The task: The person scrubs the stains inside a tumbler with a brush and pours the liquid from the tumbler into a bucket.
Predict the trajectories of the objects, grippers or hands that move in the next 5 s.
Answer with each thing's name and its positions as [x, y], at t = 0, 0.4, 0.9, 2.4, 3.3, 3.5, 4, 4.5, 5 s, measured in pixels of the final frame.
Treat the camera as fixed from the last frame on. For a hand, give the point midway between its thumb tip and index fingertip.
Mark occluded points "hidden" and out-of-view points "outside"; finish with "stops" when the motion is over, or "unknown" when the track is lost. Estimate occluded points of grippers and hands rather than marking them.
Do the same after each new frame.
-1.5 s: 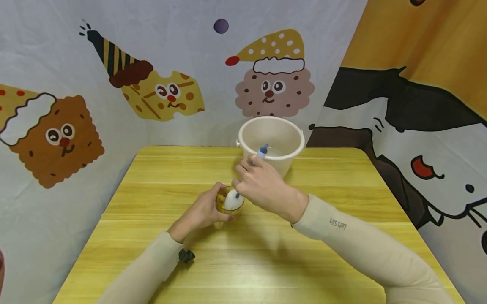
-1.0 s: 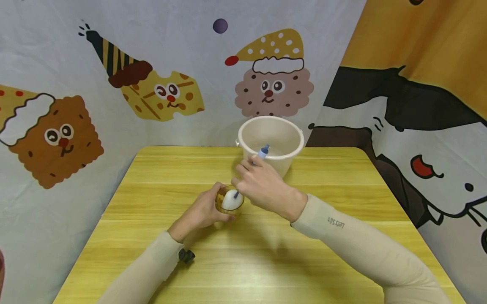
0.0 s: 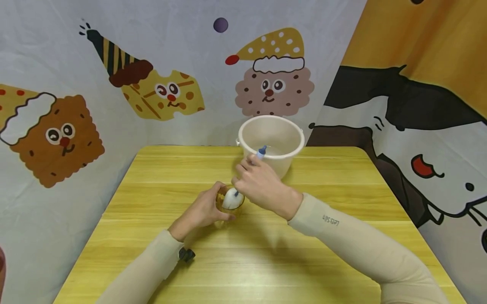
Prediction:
right hand: [244, 183] [242, 186] [239, 188] [244, 192] [243, 188] [244, 186] [246, 188] [244, 191] [244, 195]

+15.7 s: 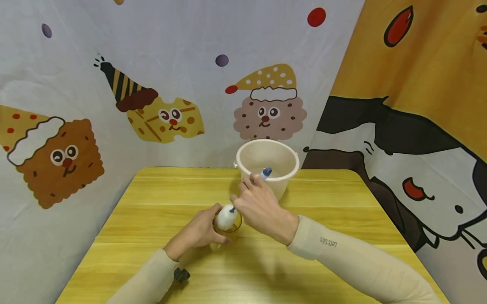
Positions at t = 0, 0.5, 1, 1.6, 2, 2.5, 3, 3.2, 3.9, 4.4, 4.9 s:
right hand: [245, 202] [245, 205] [249, 210] [245, 209] [244, 207] [242, 206] [245, 207] [246, 209] [242, 215] [237, 207] [240, 207]

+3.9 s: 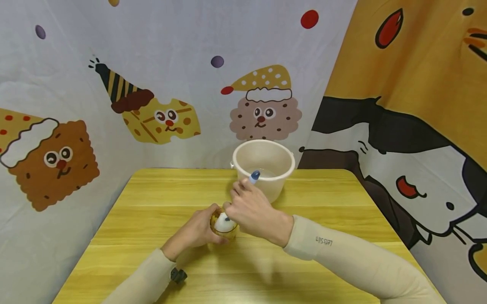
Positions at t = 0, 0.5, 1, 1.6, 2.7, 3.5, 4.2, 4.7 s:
right hand: [239, 214] [234, 206] [236, 207] [235, 210] [228, 205] [236, 205] [239, 207] [247, 205]

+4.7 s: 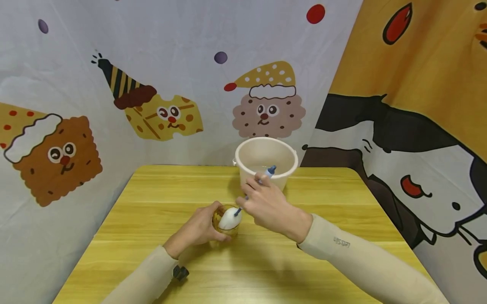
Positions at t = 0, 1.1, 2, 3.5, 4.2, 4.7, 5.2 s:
white sponge brush with blue and white handle: [248, 197] [260, 196] [272, 201] [293, 209] [303, 210] [312, 210] [324, 208]
right hand: [249, 203] [257, 201] [268, 205] [290, 211] [300, 211] [309, 210] [320, 209]

